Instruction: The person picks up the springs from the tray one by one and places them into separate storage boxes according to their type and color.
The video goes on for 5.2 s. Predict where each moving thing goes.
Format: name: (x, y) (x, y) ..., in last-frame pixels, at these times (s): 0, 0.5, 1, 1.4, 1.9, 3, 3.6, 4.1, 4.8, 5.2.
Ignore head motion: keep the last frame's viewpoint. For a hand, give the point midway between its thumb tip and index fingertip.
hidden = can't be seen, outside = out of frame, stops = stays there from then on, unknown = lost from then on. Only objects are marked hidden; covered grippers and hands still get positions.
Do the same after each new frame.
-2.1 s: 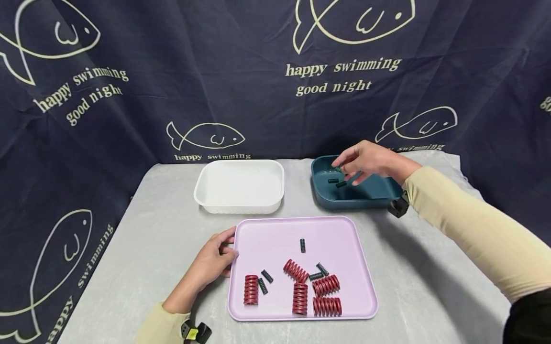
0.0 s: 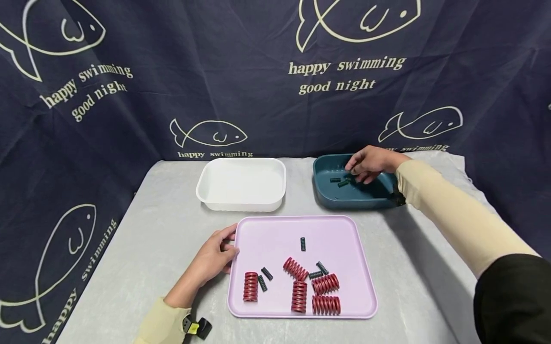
small dark green spring: (303, 244) (303, 244) (303, 244) (303, 244) (303, 244) (306, 243) (323, 213) (338, 188) (342, 169) (343, 169)
right hand: (355, 171) (346, 171) (330, 195) (316, 227) (310, 243) (313, 243) (329, 212) (343, 187) (349, 167) (350, 168)

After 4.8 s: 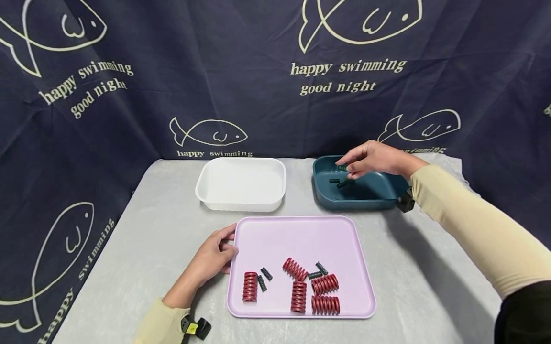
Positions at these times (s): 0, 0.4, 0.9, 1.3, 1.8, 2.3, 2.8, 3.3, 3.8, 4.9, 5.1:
small dark green spring: (343, 169) (344, 170) (344, 179) (347, 183) (352, 183) stops
right hand: (349, 168) (350, 168) (350, 177) (354, 179) (360, 179) (352, 178) (353, 192) (358, 215) (367, 227) (364, 252) (365, 255)

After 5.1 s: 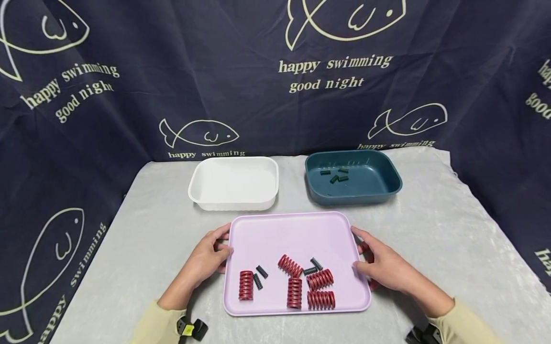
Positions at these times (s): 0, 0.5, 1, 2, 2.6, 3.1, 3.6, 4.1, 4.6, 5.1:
large red spring: (289, 266) (289, 266) (289, 266) (289, 266) (291, 266) (290, 266) (283, 252) (264, 218) (244, 187) (240, 179)
left hand: (235, 238) (236, 239) (235, 230) (285, 249) (293, 260) (293, 270) (288, 257) (269, 221) (248, 189) (244, 181)

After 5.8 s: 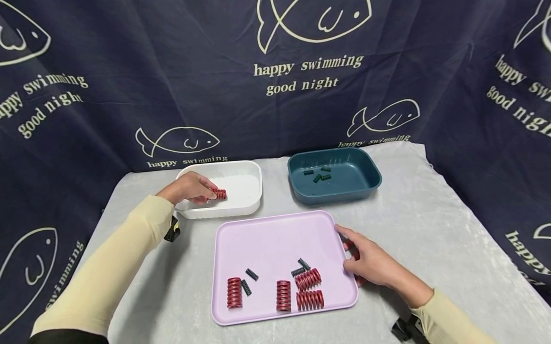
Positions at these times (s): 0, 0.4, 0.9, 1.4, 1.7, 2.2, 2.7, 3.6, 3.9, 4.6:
large red spring: (216, 194) (215, 198) (218, 205) stops
large red spring: (283, 295) (283, 295) (283, 295) (283, 295) (283, 295) (283, 295) (283, 295) (280, 296) (280, 297) (272, 262)
left hand: (220, 195) (218, 196) (222, 183) (241, 195) (258, 214) (278, 253) (289, 278) (293, 293) (291, 295) (278, 258)

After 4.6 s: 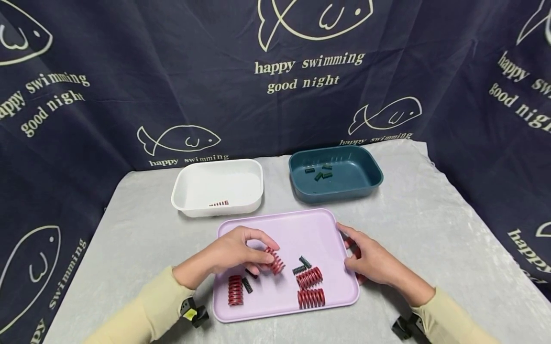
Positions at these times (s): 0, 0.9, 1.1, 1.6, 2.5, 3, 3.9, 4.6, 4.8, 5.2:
large red spring: (273, 260) (226, 191) (220, 187) (214, 187) (212, 190) (206, 199) stops
left hand: (279, 256) (230, 187) (224, 181) (221, 182) (216, 185) (217, 178) (224, 207) (221, 256) (222, 259) (223, 260)

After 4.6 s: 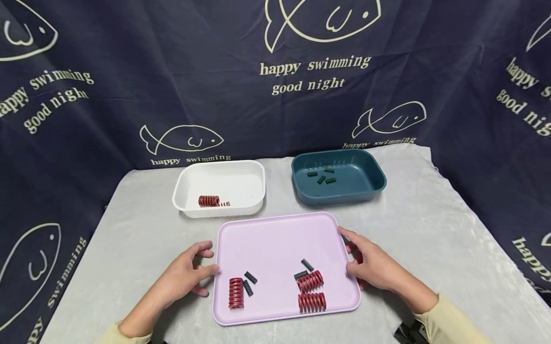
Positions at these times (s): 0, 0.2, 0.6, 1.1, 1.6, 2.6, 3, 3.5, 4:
small dark green spring: (307, 265) (307, 265) (307, 265) (307, 265) (306, 264) (317, 235) (325, 205) (329, 180) (336, 178)
right hand: (349, 249) (348, 249) (344, 242) (323, 258) (312, 264) (322, 232) (327, 205) (331, 178) (338, 173)

